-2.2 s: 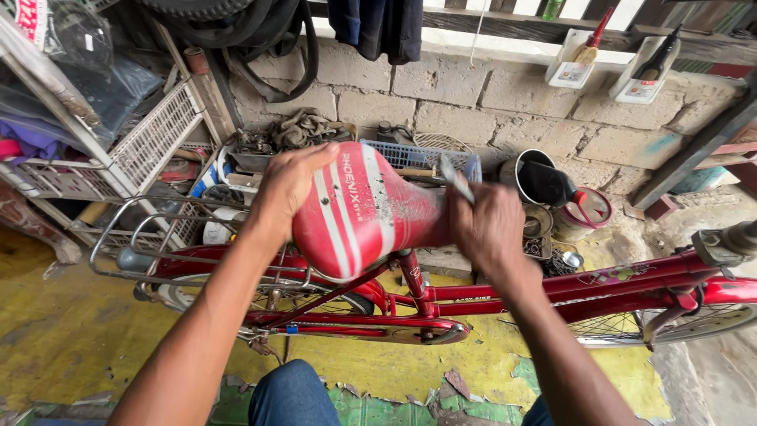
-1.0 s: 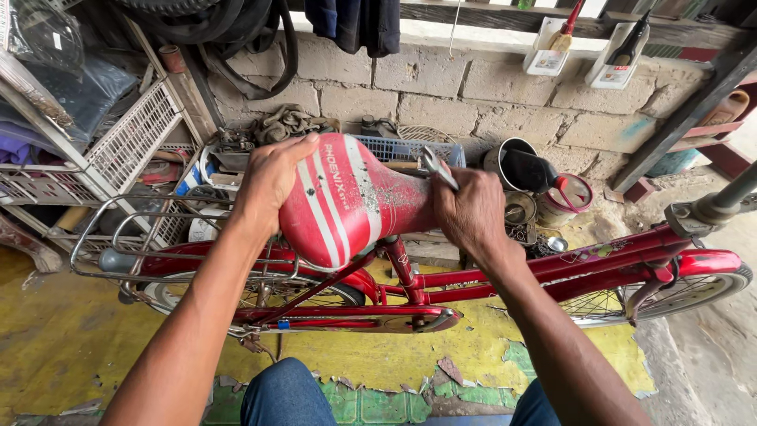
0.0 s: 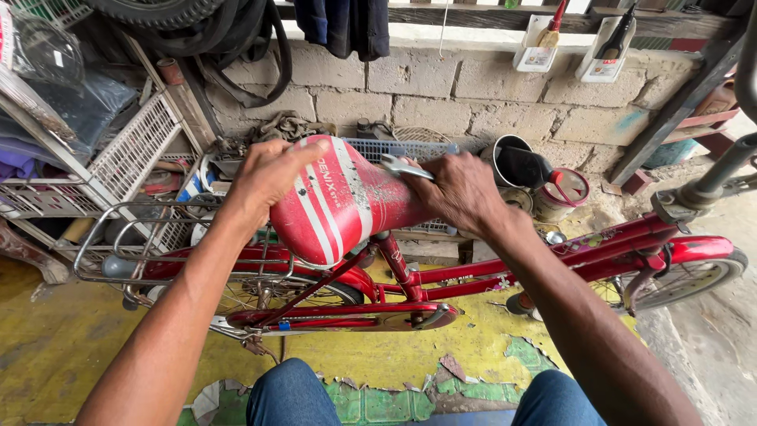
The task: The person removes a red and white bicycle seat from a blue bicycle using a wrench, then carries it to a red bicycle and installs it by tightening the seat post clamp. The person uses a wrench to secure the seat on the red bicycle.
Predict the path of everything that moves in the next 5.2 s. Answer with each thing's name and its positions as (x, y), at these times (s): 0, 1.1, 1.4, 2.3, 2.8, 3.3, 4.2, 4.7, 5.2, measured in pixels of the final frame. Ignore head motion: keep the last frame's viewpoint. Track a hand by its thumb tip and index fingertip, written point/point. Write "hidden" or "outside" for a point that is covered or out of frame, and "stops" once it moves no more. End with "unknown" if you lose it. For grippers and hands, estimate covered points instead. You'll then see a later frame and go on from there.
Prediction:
red and white bicycle seat: (343, 199) (341, 210) (348, 213) (345, 204) (343, 206) (346, 215) stops
silver open-end wrench: (410, 169) (408, 157) (411, 152) (425, 181) (427, 190) (434, 167) (458, 162) (459, 177) (440, 280)
left hand: (317, 150)/(306, 168) (305, 156)/(307, 168) (300, 165)/(301, 177) (313, 151)/(316, 163) (317, 151)/(320, 161) (304, 163)/(304, 175) (310, 177)/(315, 182) (305, 174)/(315, 175) (294, 172)/(287, 186)
right hand: (400, 168)/(417, 183) (399, 162)/(421, 194) (398, 161)/(419, 188) (419, 179)/(430, 209) (423, 185)/(435, 199) (421, 167)/(432, 205) (433, 166)/(440, 205) (441, 172)/(441, 213) (420, 271)/(413, 242)

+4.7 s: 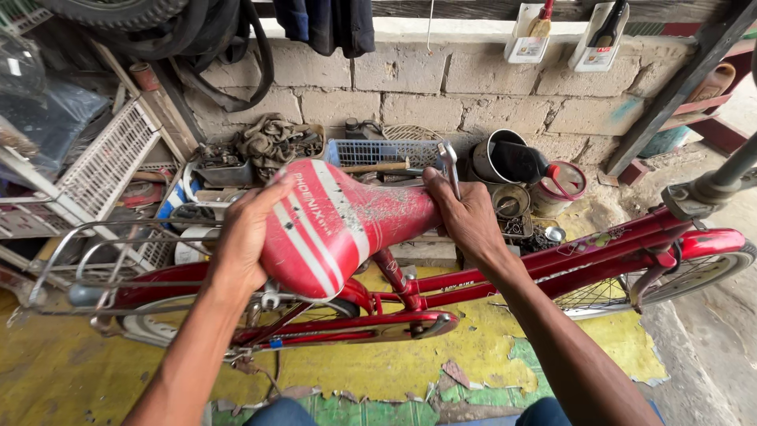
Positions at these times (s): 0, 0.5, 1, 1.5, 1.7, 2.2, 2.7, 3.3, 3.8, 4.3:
red and white bicycle seat: (337, 222) (334, 225) (344, 221) (350, 225) (351, 230) stops
silver open-end wrench: (453, 178) (437, 287) (408, 271) (396, 277) (398, 262) (403, 249) (402, 250) (384, 267) (394, 262) (397, 256)
left hand: (285, 181)/(297, 182) (272, 181)/(266, 196) (318, 204)/(284, 180) (362, 201)/(328, 174) (381, 204)/(346, 178) (386, 207)/(350, 178) (384, 208)/(349, 179) (385, 207)/(351, 177) (386, 207)/(348, 178) (366, 193)/(335, 165)
right hand: (434, 173)/(435, 216) (416, 279)/(407, 247) (378, 271)/(358, 253) (409, 284)/(409, 287) (409, 273)/(407, 275) (415, 259)/(405, 247) (410, 261)/(403, 249) (395, 266)/(390, 264) (396, 264)/(394, 259) (402, 263)/(401, 257)

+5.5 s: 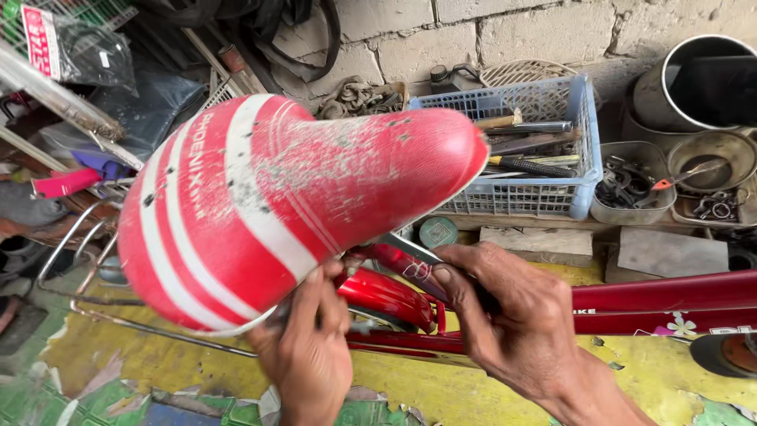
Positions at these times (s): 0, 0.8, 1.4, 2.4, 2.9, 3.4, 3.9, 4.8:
red and white bicycle seat: (282, 195) (268, 199) (278, 178) stops
silver open-end wrench: (423, 254) (407, 256) (405, 242) (459, 220) (451, 225) (426, 246) (425, 246) (427, 240)
silver open-end wrench: (279, 312) (322, 326) hidden (363, 338) (366, 335) (369, 335) stops
left hand: (314, 273)/(315, 259) (217, 267)/(287, 247) (297, 268)/(302, 257) (337, 236)/(351, 239) (337, 235)/(340, 241) (338, 233)/(335, 246) (349, 227)/(342, 242) (344, 231)/(344, 243)
right hand: (447, 272)/(442, 254) (430, 280)/(428, 264) (432, 259)/(425, 235) (469, 230)/(467, 222) (465, 232)/(468, 227) (434, 263)/(435, 260) (438, 262)/(442, 259) (437, 255)/(441, 251)

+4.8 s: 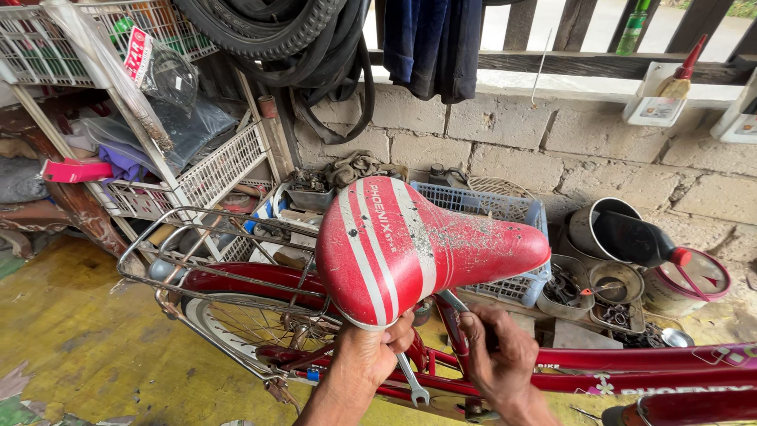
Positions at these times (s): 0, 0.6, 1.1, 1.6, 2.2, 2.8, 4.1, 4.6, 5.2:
silver open-end wrench: (458, 305) (422, 313) (482, 304) (487, 285) hidden hidden (437, 280) (417, 282) hidden
silver open-end wrench: (405, 367) (404, 372) (409, 357) (407, 354) (408, 349) (395, 345) (361, 354) (332, 366) (332, 367)
left hand: (395, 286)/(391, 296) (392, 292)/(384, 302) (386, 290)/(388, 293) (402, 283)/(396, 288) (398, 280)/(390, 287) (395, 284)/(391, 276) (340, 279)/(340, 282) (297, 291)/(301, 291) (301, 294)/(304, 294)
right hand: (465, 318)/(466, 315) (420, 330)/(418, 324) (487, 326)/(481, 311) (478, 286)/(479, 306) (481, 275)/(473, 284) (478, 285)/(475, 285) (441, 287)/(434, 281) (431, 298)/(428, 284) (431, 302)/(433, 289)

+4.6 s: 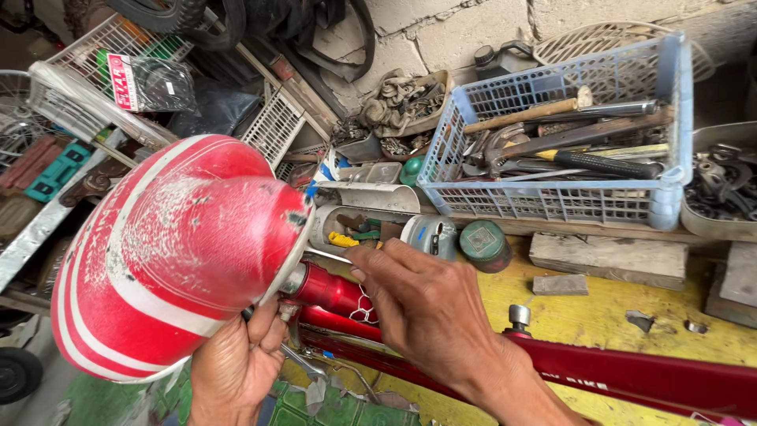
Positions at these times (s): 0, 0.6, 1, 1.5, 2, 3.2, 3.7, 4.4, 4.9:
silver open-end wrench: (298, 359) (302, 359) (303, 357) (306, 357) (308, 358) (312, 362) (311, 362) (313, 358) (317, 356)
left hand: (235, 282)/(244, 281) (248, 283)/(253, 282) (244, 282)/(253, 280) (256, 277)/(263, 274) (255, 271)/(263, 266) (265, 274)/(273, 267) (264, 274)/(264, 266) (259, 276)/(258, 272) (257, 270)/(259, 265)
right hand: (367, 274)/(354, 255) (355, 284)/(348, 266) (329, 254)/(324, 251) (335, 241)/(316, 237) (335, 255)/(330, 247) (323, 256)/(301, 249) (332, 248)/(318, 239) (313, 242)/(298, 245) (322, 252)/(303, 241)

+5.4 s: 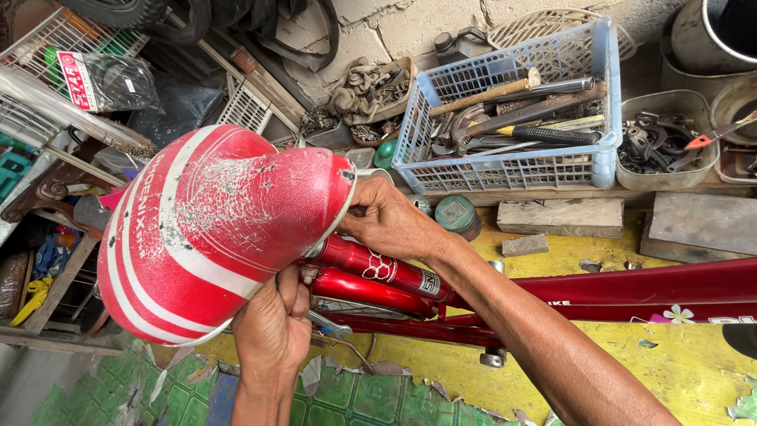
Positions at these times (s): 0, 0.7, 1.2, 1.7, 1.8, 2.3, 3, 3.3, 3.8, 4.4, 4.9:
red and white bicycle seat: (218, 227) (218, 227) (214, 229) (233, 248) (215, 273) (212, 252) (237, 221) (239, 219) (212, 221) (234, 217) (225, 225)
silver open-end wrench: hidden (395, 67) outside (29, 89) (135, 239) (116, 151) (409, 125) (408, 134) (392, 159) (456, 214) hidden
silver open-end wrench: (322, 321) hidden hidden (232, 310) (232, 310) (232, 310) (232, 310) (232, 310) (232, 310) hidden hidden
left hand: (269, 253)/(267, 249) (284, 349)/(281, 348) (179, 170)/(198, 165) (197, 184)/(213, 172) (175, 204)/(197, 194) (187, 173)/(197, 144) (167, 196)/(207, 188) (171, 179)/(212, 188) (159, 176)/(202, 168) (162, 168)/(145, 171) (183, 138)/(180, 143)
right hand: (326, 221)/(308, 215) (360, 131)/(375, 154) outside/(96, 43) (119, 152)/(133, 126) (137, 200)/(142, 167) (135, 148)/(129, 129) (341, 104)/(415, 169) (345, 106)/(418, 171) (315, 135)/(374, 167) (463, 233)/(462, 235) (359, 242)/(341, 219)

